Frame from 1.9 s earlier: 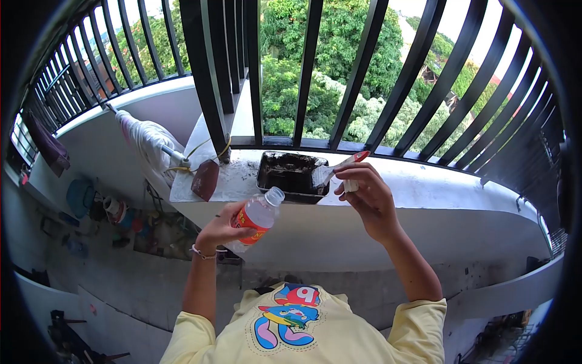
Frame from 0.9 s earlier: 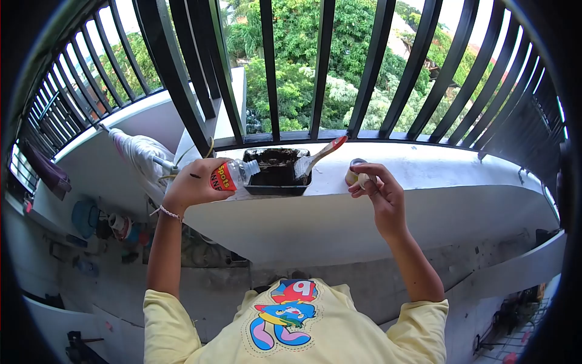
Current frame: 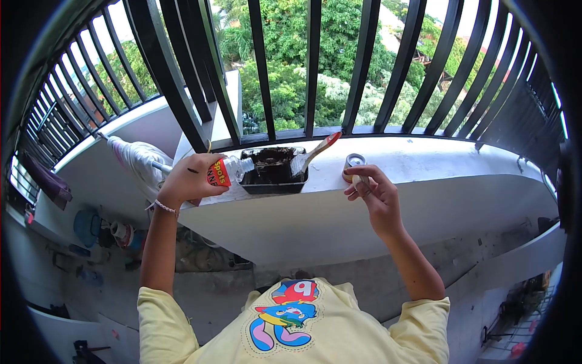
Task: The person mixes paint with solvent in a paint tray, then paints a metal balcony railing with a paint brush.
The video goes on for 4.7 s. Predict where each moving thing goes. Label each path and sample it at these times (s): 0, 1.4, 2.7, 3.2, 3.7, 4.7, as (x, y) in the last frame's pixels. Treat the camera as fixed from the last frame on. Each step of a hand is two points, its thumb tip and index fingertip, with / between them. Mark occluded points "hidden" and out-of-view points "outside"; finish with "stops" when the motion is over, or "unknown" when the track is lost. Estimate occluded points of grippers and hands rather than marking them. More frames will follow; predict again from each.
clear thinner bottle with red label: (219, 173) (262, 218) (304, 248) (323, 227) (401, 182) (395, 148)
white bottle cap: (358, 182) (315, 198) (334, 222) hidden hidden (408, 126)
left hand: (225, 189)/(223, 158) (270, 234)/(260, 199) (308, 253)/(319, 238) (332, 245)/(332, 215) (319, 211)/(311, 185) (265, 193)/(243, 154)
right hand: (357, 181)/(350, 172) (315, 211)/(314, 184) (332, 217)/(340, 219) (338, 200)/(340, 205) (428, 146)/(432, 155) (401, 127)/(411, 125)

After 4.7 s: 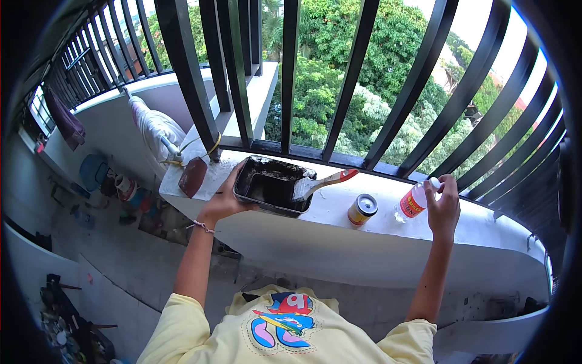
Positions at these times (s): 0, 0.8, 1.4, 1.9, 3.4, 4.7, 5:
black rectangular paint tray: (275, 186) (270, 190) (261, 189) (264, 189) (261, 189) stops
paint brush with red-tipped handle: (322, 183) (317, 172) (276, 179) (310, 185) (290, 188) (275, 188) (287, 184)
left hand: (260, 209)/(249, 160) (258, 218)/(238, 165) (256, 217)/(241, 160) (252, 220)/(241, 161) (246, 206)/(238, 163) (252, 212)/(235, 162) (253, 214)/(236, 161)
right hand: (427, 182)/(439, 183) (309, 176)/(322, 169) (261, 151)/(263, 169) (287, 153)/(292, 173) (275, 161)/(272, 181) (267, 155)/(262, 177) (273, 156)/(271, 176)

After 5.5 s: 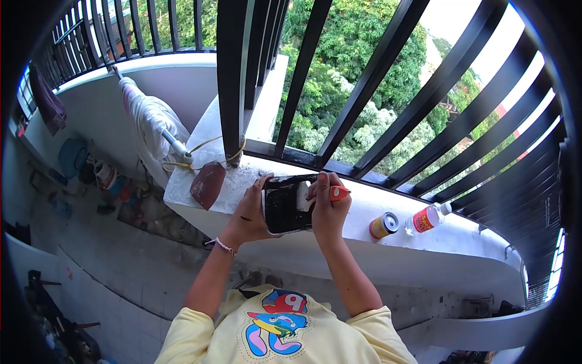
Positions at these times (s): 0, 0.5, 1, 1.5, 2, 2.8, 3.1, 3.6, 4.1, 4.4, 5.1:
paint brush with red-tipped handle: (320, 195) (334, 197) (324, 198) (331, 194) (322, 195) (302, 195) (328, 191) (315, 190) (333, 191) (312, 184) (334, 193)
right hand: (323, 171)/(315, 188) (323, 179)/(328, 196) (336, 170)/(322, 190) (326, 171)/(325, 192) (313, 172)/(313, 195) (304, 170)/(300, 193) (313, 178)/(319, 188) (308, 165)/(311, 188) (324, 169)/(327, 189) (301, 162)/(302, 186) (339, 166)/(330, 190)

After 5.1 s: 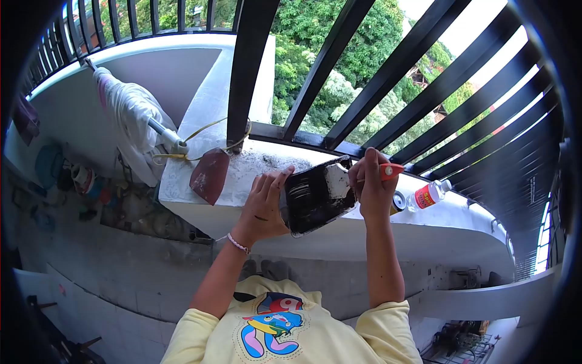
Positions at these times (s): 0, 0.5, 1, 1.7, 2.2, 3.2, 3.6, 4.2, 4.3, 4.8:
black rectangular paint tray: (318, 196) (316, 194) (316, 193) (310, 195) (317, 193) (314, 194) (316, 191) (326, 192) (331, 189) (338, 184)
paint brush with red-tipped handle: (362, 177) (339, 203) (362, 198) (331, 187) (360, 186) (337, 175) (365, 168) (358, 168) (361, 166) (353, 149)
left hand: (297, 220)/(289, 166) (294, 221)/(288, 166) (297, 217)/(284, 163) (298, 217)/(284, 164) (300, 219)/(288, 165) (304, 220)/(289, 155) (303, 219)/(285, 155) (308, 217)/(289, 162) (308, 217)/(294, 163) (308, 209)/(291, 156)
right hand: (367, 149)/(357, 173) (341, 183)/(330, 196) (367, 176)/(351, 190) (343, 155)/(334, 171) (370, 156)/(360, 180) (326, 161)/(342, 173) (363, 135)/(363, 162) (367, 137)/(365, 139) (367, 140)/(366, 141) (345, 133)/(361, 125)

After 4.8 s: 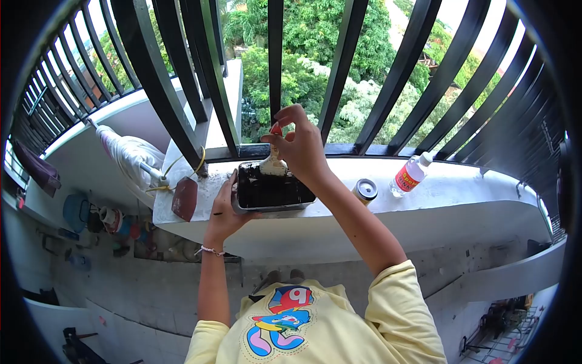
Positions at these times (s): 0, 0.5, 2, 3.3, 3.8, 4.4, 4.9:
clear thinner bottle with red label: (409, 176) (409, 176) (409, 176) (301, 242) (312, 249) (315, 237) (327, 216)
white bottle cap: (426, 158) (426, 158) (426, 158) (278, 217) (292, 224) (291, 223) (275, 190)
left hand: (263, 214)/(235, 170) (266, 216)/(239, 170) (229, 229)/(212, 177) (303, 224)/(310, 201) (302, 247)/(304, 216) (309, 228)/(284, 220) (281, 170)/(260, 184)
right hand: (263, 138)/(277, 126) (272, 139)/(282, 144) (425, 176)/(441, 181) (287, 252)/(306, 221) (302, 274)/(304, 235) (315, 254)/(319, 220) (321, 233)/(329, 200)

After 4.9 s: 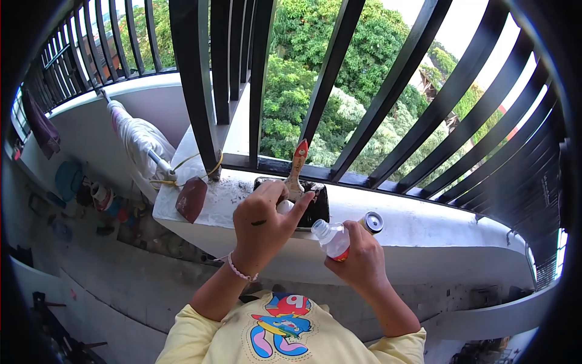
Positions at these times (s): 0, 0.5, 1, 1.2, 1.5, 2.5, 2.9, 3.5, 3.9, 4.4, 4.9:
clear thinner bottle with red label: (337, 243) (351, 226) (349, 223) (345, 221) (343, 220) (345, 248) (364, 289) (356, 287) (366, 280) (406, 269) (420, 220)
white bottle cap: (285, 207) (275, 194) (275, 196) (273, 199) (269, 200) (343, 211) (369, 233) (367, 254) (373, 253) (430, 244) (435, 206)
left hand: (310, 194)/(284, 203) (292, 196)/(275, 181) (287, 203)/(276, 188) (282, 204)/(273, 190) (278, 205)/(270, 192) (344, 222)/(353, 200) (365, 237)/(382, 231) (366, 259)/(373, 249) (373, 254)/(371, 242) (368, 273)/(393, 233) (274, 236)/(246, 183)
right hand: (329, 259)/(344, 229) (350, 244)/(360, 212) (350, 241)/(357, 210) (348, 238)/(353, 210) (347, 238)/(352, 210) (325, 257)/(342, 222) (375, 287)/(342, 263) (344, 294)/(342, 259) (344, 280)/(362, 249) (400, 277)/(402, 237) (409, 215)/(429, 209)

